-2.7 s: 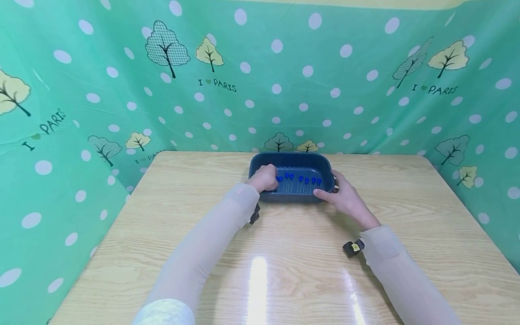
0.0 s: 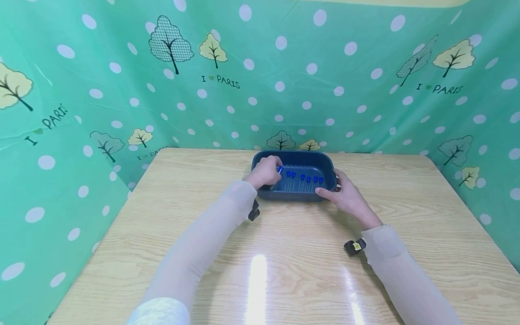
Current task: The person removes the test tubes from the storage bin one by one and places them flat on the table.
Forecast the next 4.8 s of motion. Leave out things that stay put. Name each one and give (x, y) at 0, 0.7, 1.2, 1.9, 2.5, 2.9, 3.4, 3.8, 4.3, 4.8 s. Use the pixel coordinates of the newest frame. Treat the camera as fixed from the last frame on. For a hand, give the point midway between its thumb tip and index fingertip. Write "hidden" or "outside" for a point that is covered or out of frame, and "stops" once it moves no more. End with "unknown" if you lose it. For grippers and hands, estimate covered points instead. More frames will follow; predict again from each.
clear test tube with blue cap: (279, 172) (276, 168) (272, 168) (267, 171) (259, 172) (253, 170) (246, 171) (244, 173) (243, 177) (244, 179)
left hand: (277, 171) (274, 165) (271, 166) (265, 170) (257, 170) (250, 167) (244, 167) (241, 169) (241, 172) (242, 174)

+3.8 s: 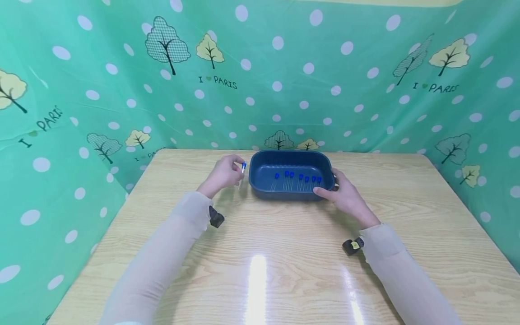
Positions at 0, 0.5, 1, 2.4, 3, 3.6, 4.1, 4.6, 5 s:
left hand: (239, 170) (239, 172) (240, 175) (241, 178) (242, 178) (241, 178) (241, 179) (240, 181) (239, 184)

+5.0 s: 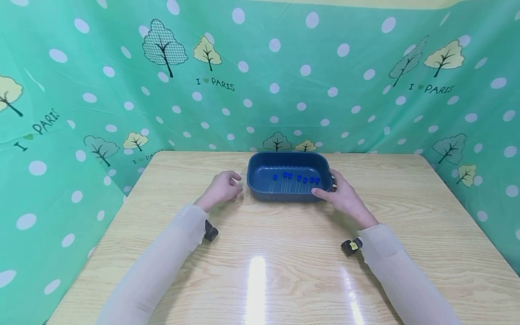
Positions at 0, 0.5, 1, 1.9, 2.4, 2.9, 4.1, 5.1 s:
left hand: (237, 185) (237, 183) (239, 181) (248, 174) (255, 174) (264, 173) (272, 174) (273, 177)

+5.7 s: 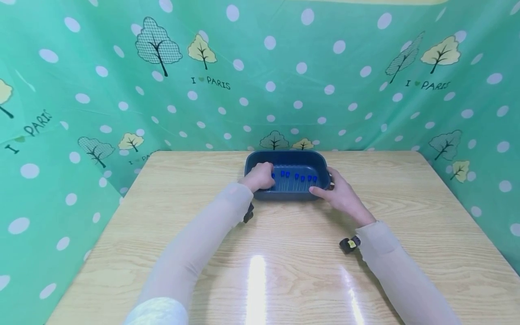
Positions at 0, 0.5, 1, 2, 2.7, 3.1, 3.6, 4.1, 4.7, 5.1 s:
clear test tube with blue cap: (272, 181) (271, 181) (271, 181) (271, 181) (271, 181) (271, 179) (272, 175) (270, 169) (264, 166) (261, 167)
left hand: (270, 176) (270, 177) (270, 176) (270, 176) (270, 176) (270, 175) (271, 172) (269, 166) (263, 164) (260, 163)

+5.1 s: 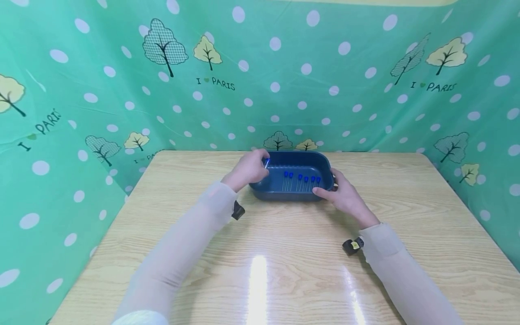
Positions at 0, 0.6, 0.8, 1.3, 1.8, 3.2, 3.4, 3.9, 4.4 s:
clear test tube with blue cap: (265, 167) (258, 170) (256, 171) (248, 173) (241, 175) (243, 181) stops
left hand: (263, 164) (256, 167) (254, 169) (246, 168) (240, 169) (241, 179) stops

